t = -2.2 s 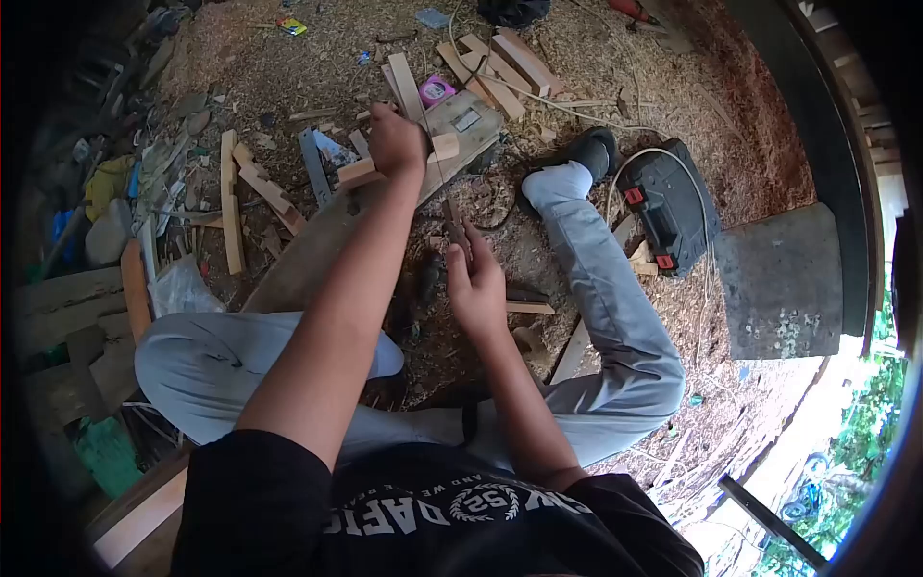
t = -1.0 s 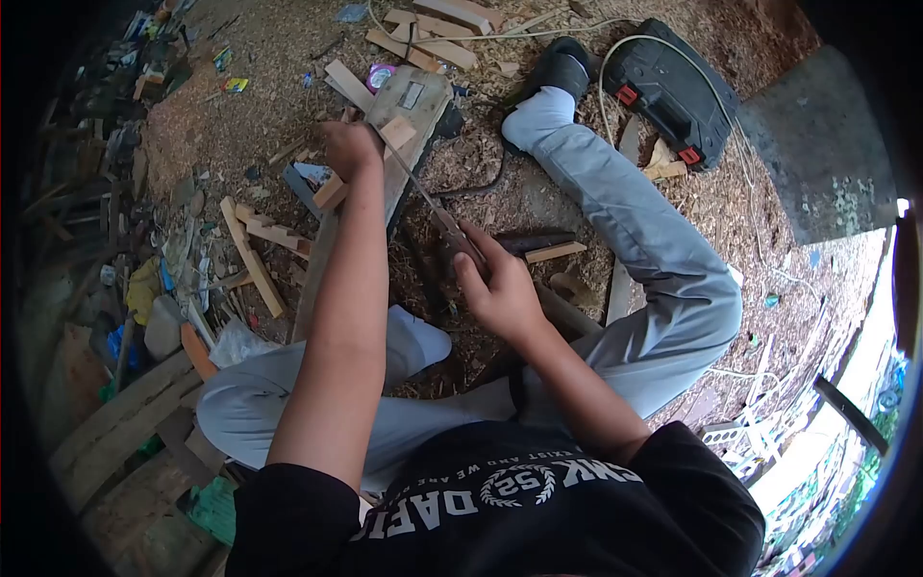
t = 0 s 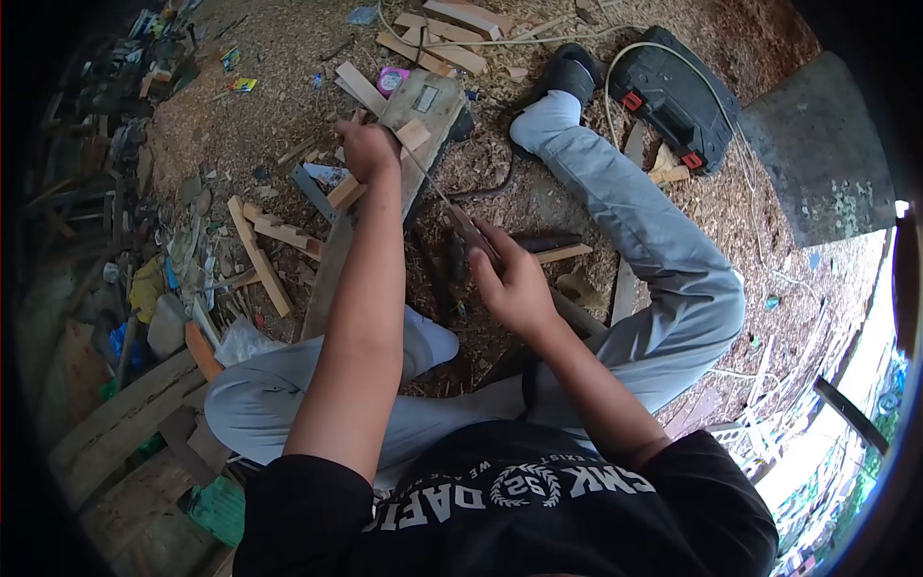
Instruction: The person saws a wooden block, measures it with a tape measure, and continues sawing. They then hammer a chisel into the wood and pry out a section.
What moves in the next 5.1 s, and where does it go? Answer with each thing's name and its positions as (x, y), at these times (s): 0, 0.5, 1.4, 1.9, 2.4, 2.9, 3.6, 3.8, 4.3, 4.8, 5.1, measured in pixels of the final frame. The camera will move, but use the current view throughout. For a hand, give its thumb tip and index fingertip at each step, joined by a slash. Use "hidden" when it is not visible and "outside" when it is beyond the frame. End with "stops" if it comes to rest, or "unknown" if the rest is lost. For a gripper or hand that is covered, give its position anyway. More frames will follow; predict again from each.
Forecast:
hand saw with brown handle: (440, 195) (415, 167) (424, 182) (428, 183) (436, 193) (423, 178) (416, 169) (443, 204) (425, 180) (435, 193) (432, 185)
right hand: (469, 246)/(476, 218) (445, 216)/(455, 193) (458, 234)/(466, 208) (459, 232)/(465, 205) (466, 244)/(472, 216) (453, 226)/(457, 201) (448, 213)/(454, 195) (476, 259)/(479, 234) (450, 222)/(455, 200) (456, 239)/(461, 212) (455, 225)/(460, 200)

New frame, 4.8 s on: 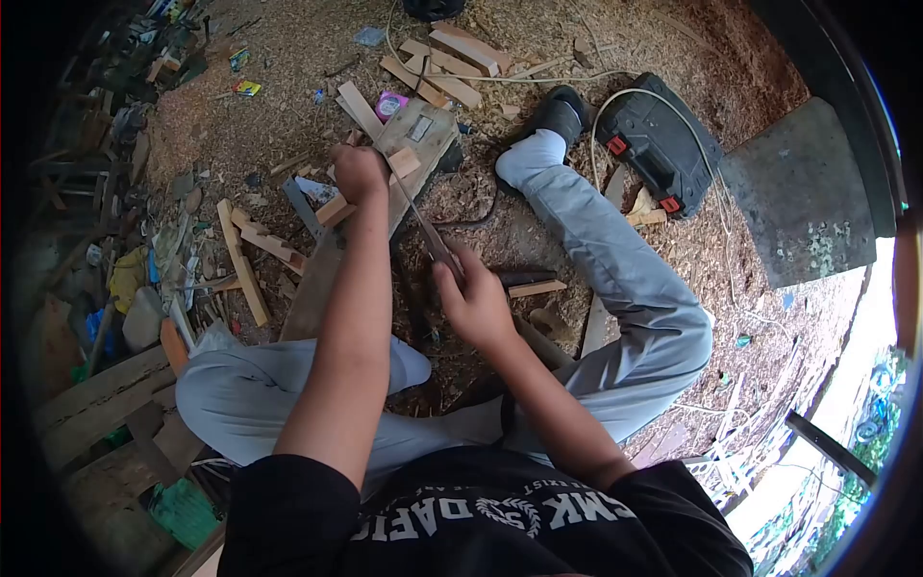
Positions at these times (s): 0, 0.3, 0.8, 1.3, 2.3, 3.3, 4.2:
notched wooden block: (387, 176) (387, 174) (382, 174) (375, 178) (229, 254) (164, 206) (102, 479)
hand saw with brown handle: (421, 221) (419, 212) (436, 242) (484, 184) (468, 247) stops
pink and teal tape measure: (391, 105) (391, 105) (391, 105) (391, 105) (387, 106) (383, 41) (426, 201)
left hand: (355, 149)/(345, 156) (356, 146)/(344, 155) (356, 146)/(346, 153) (389, 147)/(373, 143) (222, 191)/(232, 183) (119, 159)/(145, 145) unknown
right hand: (439, 265)/(445, 241) (439, 252)/(445, 229) (458, 295)/(466, 270) (492, 258)/(510, 230) (362, 103)/(363, 85) (286, 24)/(275, 35) unknown

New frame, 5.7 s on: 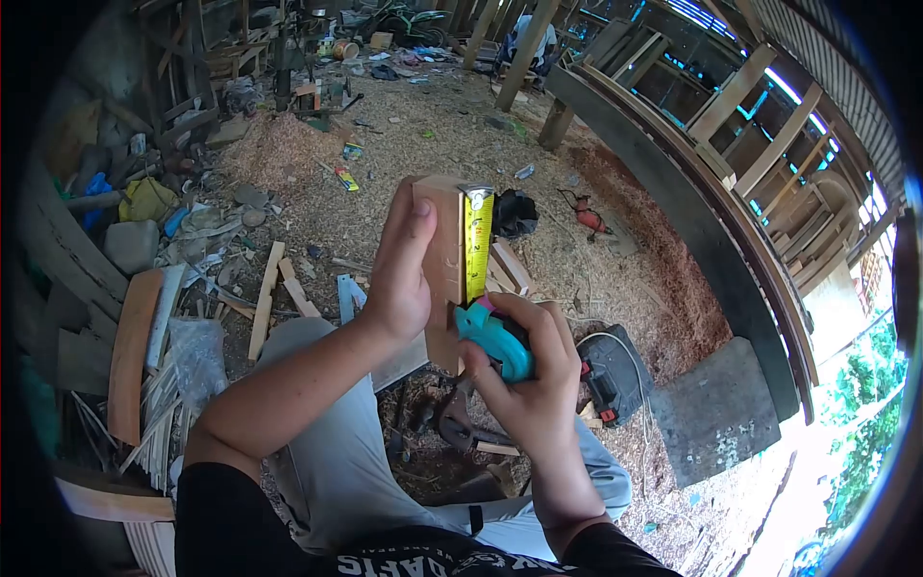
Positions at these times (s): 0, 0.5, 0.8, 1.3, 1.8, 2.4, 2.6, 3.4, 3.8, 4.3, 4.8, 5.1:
notched wooden block: (443, 271) (444, 292) (469, 314) (461, 308) (445, 311) (450, 318) (443, 316) (455, 306) (459, 307) (472, 295) (465, 301) (440, 326)
pink and teal tape measure: (496, 336) (554, 291) (569, 278) (556, 278) (544, 292) (529, 295) (532, 291) (526, 322) (520, 322) (518, 320) (519, 322) (517, 328)
left hand: (414, 199)/(456, 184) (457, 208)/(471, 217) (482, 247)/(486, 237) (466, 231)/(479, 227) (461, 240)/(474, 242) (446, 249)/(469, 232) (464, 263)/(462, 232) (485, 310)/(477, 253) (483, 312)/(471, 246) (465, 305)/(474, 245) (479, 303)/(468, 243) (491, 306)/(480, 267)
right hand: (477, 349)/(498, 297) (530, 318)/(563, 257) (551, 300)/(585, 248) (543, 300)/(557, 256) (535, 311)/(549, 269) (520, 322)/(537, 270) (522, 317)/(535, 266) (515, 337)/(511, 299) (504, 337)/(501, 301) (509, 332)/(500, 296) (505, 335)/(522, 298) (500, 338)/(521, 304)

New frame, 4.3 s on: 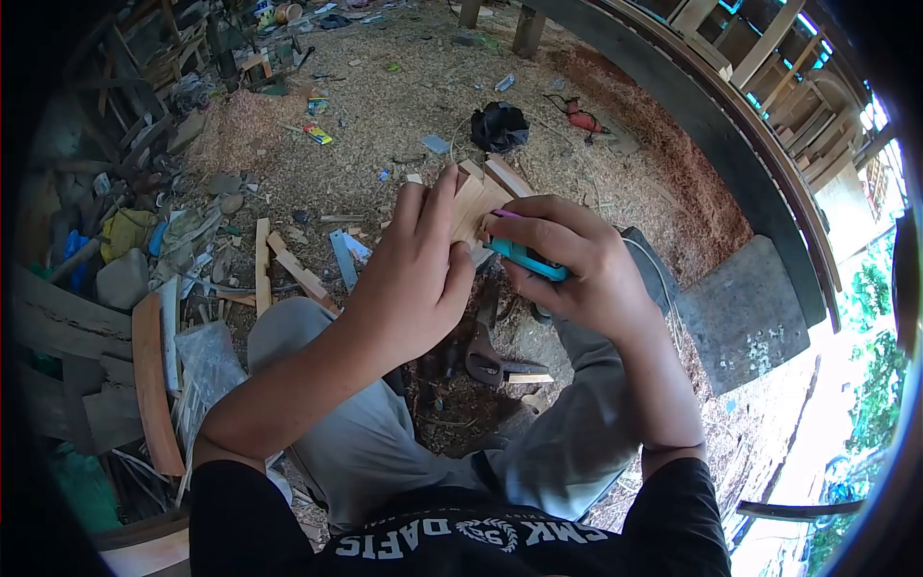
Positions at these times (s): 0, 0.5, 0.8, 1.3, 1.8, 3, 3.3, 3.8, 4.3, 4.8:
notched wooden block: (461, 231) (455, 239) (431, 277) (416, 279) (431, 255) (443, 256) (431, 282) (437, 268) stops
pink and teal tape measure: (525, 252) (527, 256) (534, 266) (643, 302) (644, 316) (658, 325) (652, 328) (676, 330) hidden hidden
left hand: (456, 245)/(451, 168) (473, 239)/(444, 167) (488, 240)/(466, 194) (466, 240)/(459, 217) (471, 255)/(449, 205) (476, 249)/(450, 194) (470, 239)/(455, 224) (475, 243)/(451, 216) stops
right hand: (516, 268)/(496, 226) (512, 272)/(525, 224) (507, 277)/(525, 232) (480, 325)/(477, 280) (484, 287)/(474, 302) (514, 272)/(515, 281) (516, 265)/(516, 270) (539, 267)/(531, 268) stops

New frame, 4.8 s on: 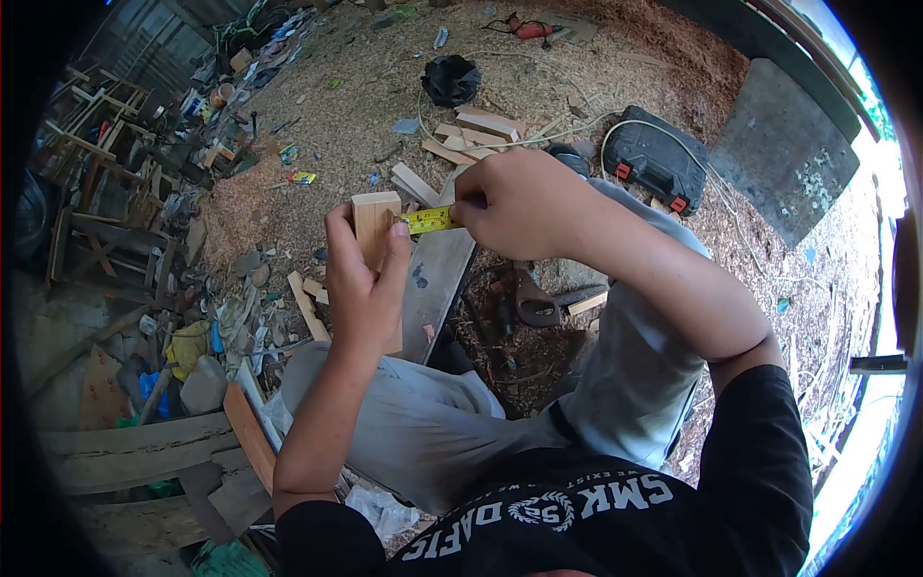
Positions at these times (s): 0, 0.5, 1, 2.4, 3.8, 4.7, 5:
notched wooden block: (378, 257) (372, 258) (380, 280) (422, 263) (421, 234) (436, 230) (437, 230)
hand saw with brown handle: (528, 288) (528, 288) (528, 288) (528, 288) (519, 269) (539, 221) (510, 207)
pink and teal tape measure: hidden hidden hidden (521, 242) (520, 200) stops
left hand: (398, 226)/(368, 210) (390, 227)/(360, 199) (337, 215)/(356, 212) (434, 226)/(403, 206) (455, 214)/(454, 205) (463, 220)/(452, 207) (459, 222)/(447, 208)
right hand: (469, 213)/(476, 215) (465, 213)/(469, 209) (481, 175)/(487, 176) (495, 218)/(502, 234) (525, 324)/(531, 311) (550, 269)/(556, 279) (563, 285)/(560, 288)

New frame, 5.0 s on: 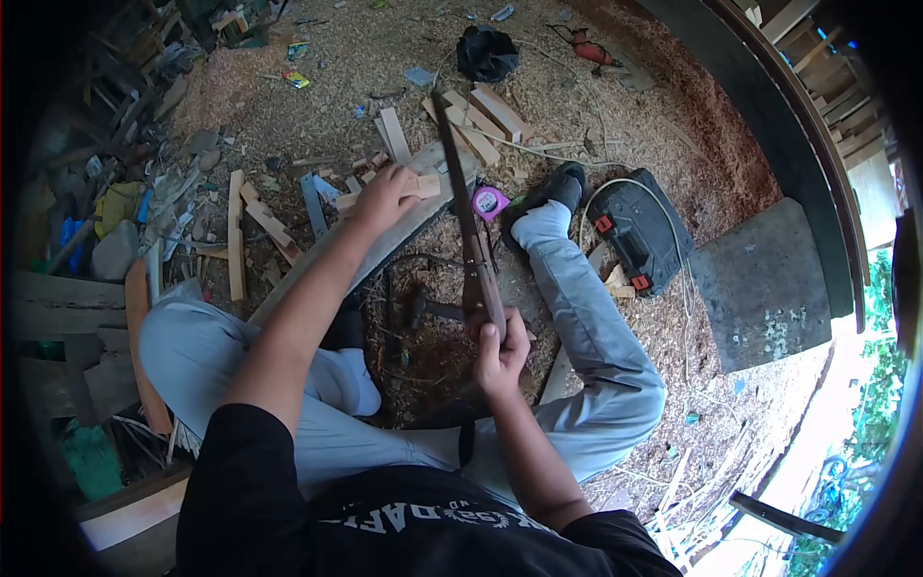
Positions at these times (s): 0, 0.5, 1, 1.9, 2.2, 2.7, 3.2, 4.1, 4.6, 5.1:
hand saw with brown handle: (467, 224) (461, 237) (449, 251) (486, 244) (494, 251) (484, 236) (430, 217) (425, 233) (452, 226) (474, 217)
left hand: (415, 197)/(410, 176) (403, 151)/(400, 146) (396, 155)/(394, 153) (397, 153)/(393, 159) (392, 149)/(384, 161) (399, 152)/(389, 171) (396, 155)/(396, 177) (395, 153)/(391, 163) (399, 154)/(392, 171) (400, 156)/(389, 174)
right hand: (488, 322)/(483, 321) (476, 299)/(475, 317) (446, 308)/(457, 320) (446, 308)/(467, 274) (452, 306)/(464, 275) (453, 305)/(464, 273) (451, 297)/(460, 267) (442, 291)/(454, 264) (438, 286)/(452, 262) (443, 272)/(455, 249)

